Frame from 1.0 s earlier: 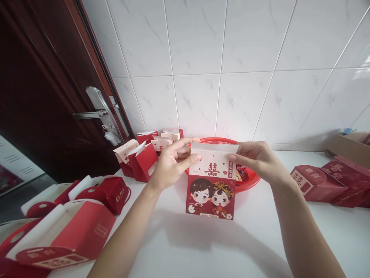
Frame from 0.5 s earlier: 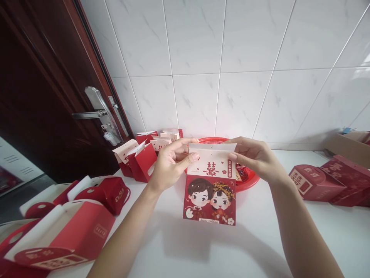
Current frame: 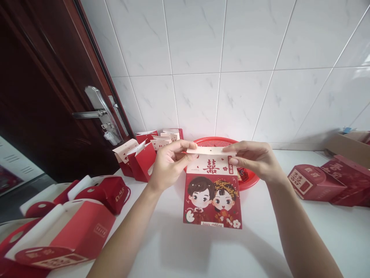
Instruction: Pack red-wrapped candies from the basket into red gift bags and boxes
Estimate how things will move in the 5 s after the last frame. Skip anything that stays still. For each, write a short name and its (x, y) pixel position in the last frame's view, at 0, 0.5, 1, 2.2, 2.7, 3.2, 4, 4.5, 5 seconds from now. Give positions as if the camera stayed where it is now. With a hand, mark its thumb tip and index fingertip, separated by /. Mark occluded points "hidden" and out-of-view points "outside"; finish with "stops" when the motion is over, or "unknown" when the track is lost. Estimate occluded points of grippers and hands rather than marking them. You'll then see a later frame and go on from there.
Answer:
red gift box with cartoon couple and cream flap: (212, 190) (216, 191) (212, 186) (343, 202) (364, 208) outside stops
open red gift box with oval window: (142, 162) (142, 162) (142, 162) (142, 162) (142, 162) (142, 162) (147, 162) (190, 213) (222, 209)
left hand: (198, 154)/(196, 151) (198, 159)/(199, 153) (202, 155)/(197, 150) (181, 143)/(205, 163) (189, 158)/(203, 181) (203, 165)/(208, 176) (136, 148)/(141, 143) (194, 163)/(197, 159) (218, 173)/(225, 173)
right hand: (229, 161)/(226, 152) (226, 157)/(226, 155) (224, 157)/(219, 148) outside unknown

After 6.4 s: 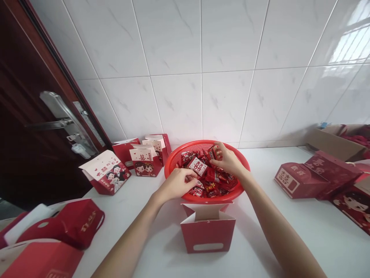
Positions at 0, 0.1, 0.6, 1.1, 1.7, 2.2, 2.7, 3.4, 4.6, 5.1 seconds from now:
bunch of red-wrapped candies: hidden hidden hidden hidden hidden (203, 174) (203, 173) (201, 176) (195, 166) (197, 165)
left hand: (199, 180)/(201, 181) (200, 181)/(200, 182) (200, 182)/(200, 183) (200, 182)/(200, 185) (201, 181)/(201, 186) (203, 185)/(200, 165) (201, 172)/(196, 172) (200, 173)/(199, 173) (202, 174)/(200, 173) (199, 168)/(201, 165)
right hand: (212, 161)/(212, 145) (218, 157)/(219, 144) (222, 181)/(215, 178) (228, 185)/(219, 180) (223, 189)/(220, 182) (206, 172)/(207, 170) (214, 163)/(215, 167) (233, 190)/(225, 184) (196, 165)/(200, 164) (198, 162)/(200, 164)

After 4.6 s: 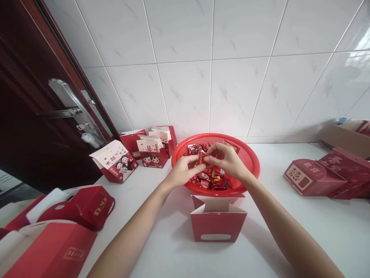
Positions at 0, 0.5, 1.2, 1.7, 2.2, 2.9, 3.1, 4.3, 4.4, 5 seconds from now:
left hand: (210, 166)/(208, 166) (208, 160)/(209, 158) (206, 157)/(208, 157) (209, 162)/(208, 162) (208, 161)/(209, 159) (208, 161)/(210, 159) (209, 162)/(210, 160) (205, 158)/(205, 164) (203, 155)/(200, 165) (204, 156)/(201, 162)
right hand: (204, 158)/(208, 157) (207, 154)/(209, 156) (208, 154)/(214, 155) (207, 163)/(211, 156) (208, 159)/(214, 157) (208, 154)/(215, 158) (206, 159)/(212, 160) (206, 165)/(214, 156) (207, 164)/(215, 155) (213, 147)/(216, 150)

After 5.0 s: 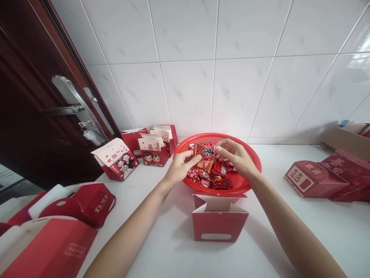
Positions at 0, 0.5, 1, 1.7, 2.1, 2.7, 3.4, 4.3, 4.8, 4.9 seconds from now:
right hand: (215, 146)/(218, 150) (226, 192)/(224, 189) (226, 191)/(222, 191) (228, 190)/(224, 183) (219, 169)/(219, 162) (218, 153)/(222, 161) (219, 151)/(223, 162) (211, 157)/(214, 152) (209, 162)/(215, 150) (209, 162)/(215, 150)

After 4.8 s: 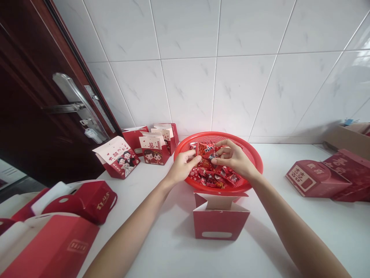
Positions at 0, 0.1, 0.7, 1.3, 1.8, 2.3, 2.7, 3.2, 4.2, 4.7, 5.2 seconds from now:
right hand: (210, 161)/(216, 149) (210, 160)/(216, 149) (206, 167)/(211, 155) (214, 149)/(215, 153) (217, 186)/(206, 188) (222, 185)/(224, 182) (217, 187)/(198, 188) unknown

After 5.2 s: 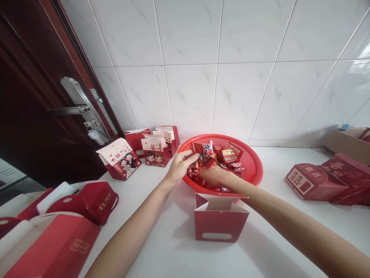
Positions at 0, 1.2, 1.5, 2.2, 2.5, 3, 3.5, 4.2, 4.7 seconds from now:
bunch of red-wrapped candies: (203, 152) (201, 149) (203, 151) (202, 153) (201, 153) (202, 152) (208, 151) (229, 149) (218, 185)
left hand: (204, 154)/(200, 161) (202, 152)/(200, 157) (204, 154)/(201, 159) (203, 154)/(197, 163) (203, 154)/(199, 159) (205, 154)/(205, 157) (208, 154)/(210, 152) (210, 184)/(207, 192) (223, 206)/(226, 198)
right hand: (208, 184)/(200, 183) (220, 139)/(217, 139) (211, 146)/(210, 151) (204, 151)/(209, 158) (202, 159)/(208, 156) (208, 158)/(211, 153) (214, 159)/(216, 153) (239, 158)/(244, 151) (240, 201)/(234, 184)

